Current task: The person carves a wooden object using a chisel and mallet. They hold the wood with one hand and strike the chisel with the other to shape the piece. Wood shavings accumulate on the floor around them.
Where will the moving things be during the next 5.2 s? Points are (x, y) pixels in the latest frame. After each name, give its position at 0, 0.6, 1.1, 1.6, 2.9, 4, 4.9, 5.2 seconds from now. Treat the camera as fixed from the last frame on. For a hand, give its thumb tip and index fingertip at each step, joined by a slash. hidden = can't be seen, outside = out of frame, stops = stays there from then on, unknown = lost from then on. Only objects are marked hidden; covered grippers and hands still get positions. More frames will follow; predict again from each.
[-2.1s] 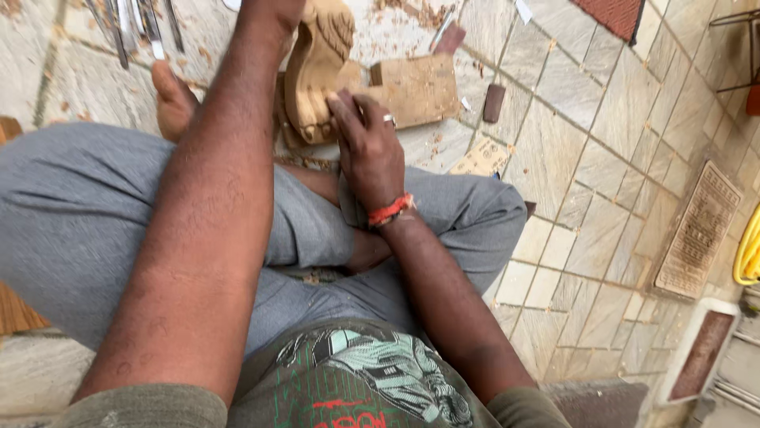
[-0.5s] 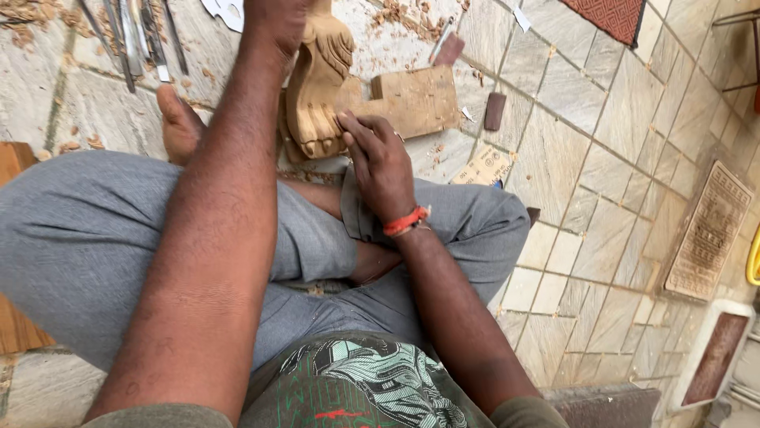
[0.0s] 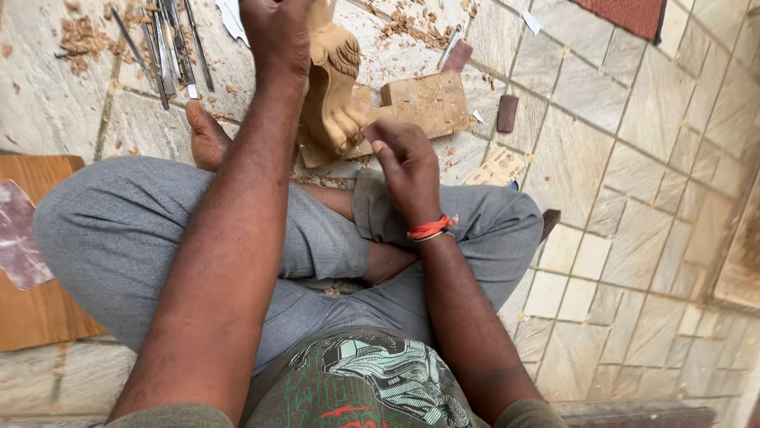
carved wooden lion-paw leg: (332, 71) (345, 151) (351, 146) (350, 152) (371, 160) (371, 157) (374, 155) (377, 154)
folded dark red sandpaper: (372, 131) (379, 124) (362, 114) (385, 107) (374, 130) (375, 127) (372, 116) (368, 129)
left hand: outside (317, 174)/(297, 157) (325, 172)/(313, 159) (317, 181)/(308, 167) (362, 177)/(356, 164) (362, 181)/(359, 169) (362, 180)/(361, 165) (358, 175)/(357, 164)
right hand: (377, 146)/(386, 114) (374, 129)/(380, 114) (363, 126)/(364, 114) (377, 115)/(374, 107) (376, 150)/(374, 127) (375, 151)/(372, 132) (369, 142)/(364, 128) (369, 149)/(365, 131)

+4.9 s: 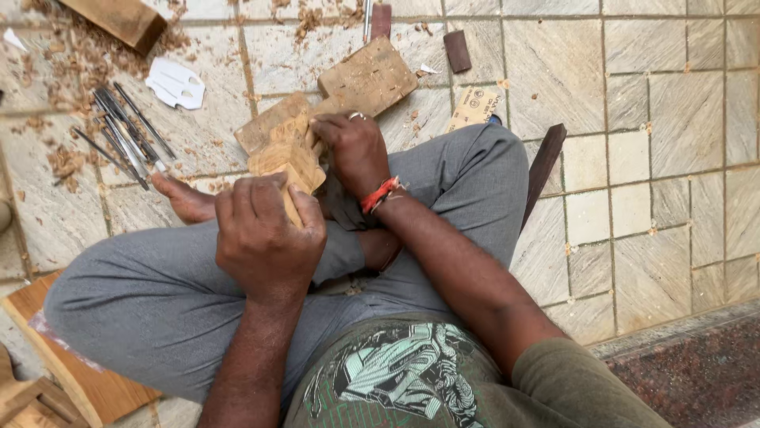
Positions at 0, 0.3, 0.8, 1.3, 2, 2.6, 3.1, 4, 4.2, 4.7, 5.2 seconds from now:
folded dark red sandpaper: (315, 124) (313, 136) (319, 120) (318, 115) (315, 130) (323, 133) (323, 145) (330, 141) (330, 135) (325, 132) (347, 124)
left hand: (289, 189)/(276, 178) (284, 186)/(271, 179) (273, 184)/(265, 181) (272, 178)/(264, 174) (280, 179)/(270, 172) (279, 175)/(266, 173) (274, 178)/(261, 182) (268, 182)/(257, 178) (265, 186)/(257, 184) (258, 189)/(249, 189) (254, 188)/(241, 185)
right hand: (322, 147)/(312, 137) (321, 154)/(311, 140) (329, 136)/(311, 124) (326, 134)/(315, 120) (325, 133)/(314, 122) (332, 150)/(322, 139) (343, 152)/(328, 138) (337, 144)/(322, 140) (338, 150)/(326, 139) (339, 151)/(328, 138) (349, 131)/(348, 113)

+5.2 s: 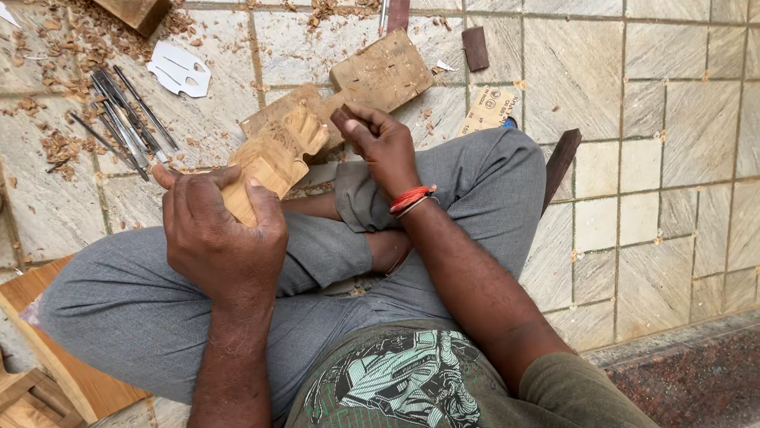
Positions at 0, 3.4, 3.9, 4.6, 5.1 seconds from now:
carved wooden lion-paw leg: (270, 160) hidden hidden (253, 81) (237, 171)
folded dark red sandpaper: (343, 121) (303, 113) (265, 100) (300, 126) (339, 141)
right hand: (346, 129)/(345, 109) (306, 134)/(298, 107) (275, 108)/(267, 91) (302, 125)/(304, 115) (332, 142)/(340, 136)

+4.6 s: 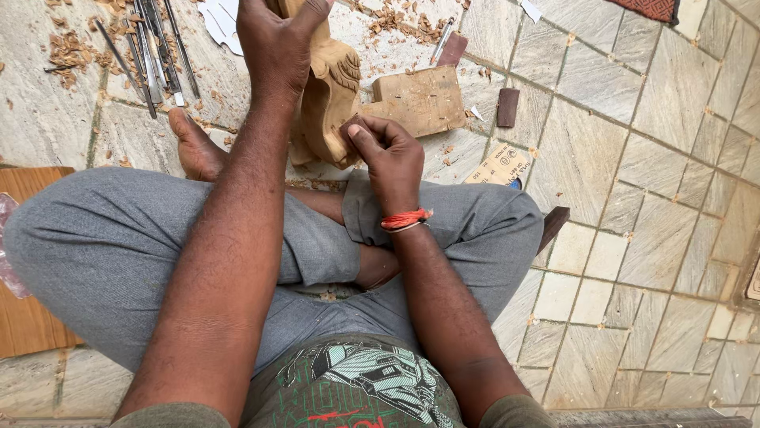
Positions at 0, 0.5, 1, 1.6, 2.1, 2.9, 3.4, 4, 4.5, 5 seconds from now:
carved wooden lion-paw leg: (325, 74) (310, 159) (338, 196) (338, 197) (336, 189) (335, 186) (334, 183) (333, 181) (315, 164) (316, 166)
folded dark red sandpaper: (353, 130) (383, 155) (377, 162) (381, 156) (368, 145) (367, 151) (362, 151) (372, 136) (364, 140) (344, 135)
left hand: (323, 1)/outside (318, 166)/(240, 124) (317, 221)/(307, 216) (317, 220)/(306, 212) (319, 218)/(310, 208) (335, 224)/(297, 200) (331, 223)/(294, 197) (326, 220)/(290, 200) (308, 216)/(277, 181) (307, 225)/(286, 188)
right hand: (357, 130)/(359, 121) (378, 155)/(385, 151) (370, 166)/(374, 160) (379, 157)/(381, 151) (363, 150)/(369, 147) (365, 142)/(382, 152) (363, 140)/(378, 153) (372, 123)/(382, 137) (372, 161)/(377, 137) (369, 180)/(349, 141)

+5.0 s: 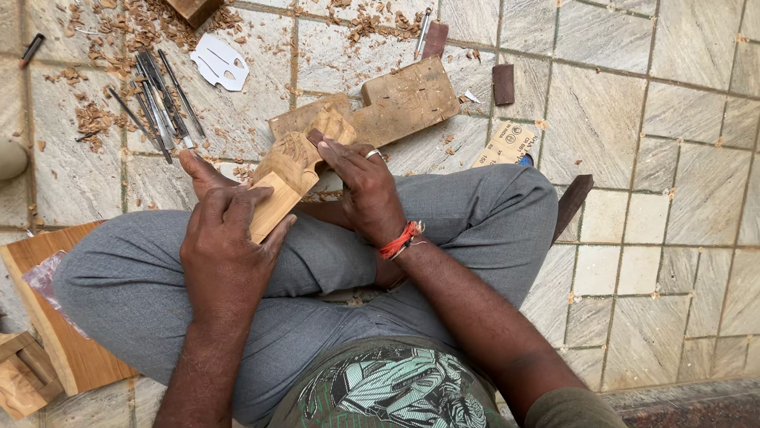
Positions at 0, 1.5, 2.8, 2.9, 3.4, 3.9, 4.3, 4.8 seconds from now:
folded dark red sandpaper: (317, 139) (297, 127) (318, 151) (308, 148) (293, 144) (316, 146) (319, 148) (319, 137)
left hand: (291, 227)/(263, 194) (251, 211)/(239, 155) stops
right hand: (351, 178)/(322, 143) (311, 140)/(307, 128) (327, 163)/(327, 148) (319, 160)/(319, 145) (306, 156)/(301, 144) (329, 160)/(323, 152) (333, 161)/(322, 148) (335, 149)/(327, 141)

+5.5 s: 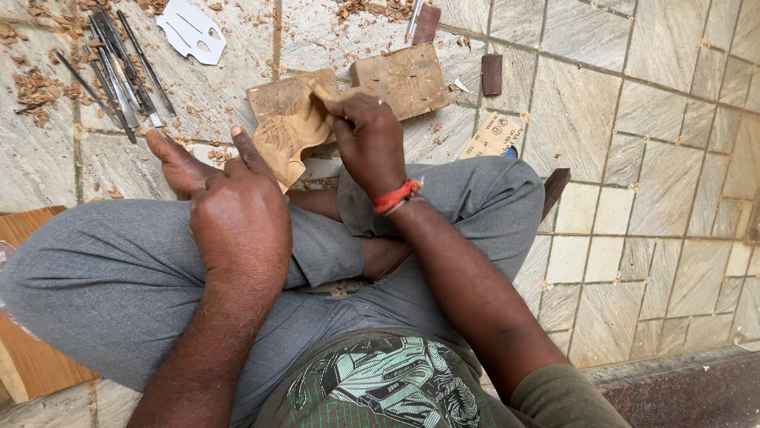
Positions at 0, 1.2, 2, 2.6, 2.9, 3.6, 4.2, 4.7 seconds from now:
carved wooden lion-paw leg: (280, 140) (252, 107) (247, 97) (264, 104) (269, 105) (283, 96) (283, 104) (285, 106)
folded dark red sandpaper: (321, 96) (382, 104) (310, 96) (314, 85) (313, 98) (307, 84) (304, 70) (304, 84)
left hand: (243, 190)/(231, 134) (219, 156)/(218, 82) (225, 154)/(204, 87) (241, 140)/(201, 118) (240, 130)/(228, 100) (239, 142)/(245, 89) (242, 137)/(237, 116) (240, 139)/(239, 114)
right hand: (331, 121)/(328, 114) (386, 99)/(381, 101) (319, 105)/(315, 90) (317, 90)/(316, 81) (318, 102)/(315, 91) (320, 89)/(319, 79) (304, 65)/(305, 64) (308, 91)/(312, 82)

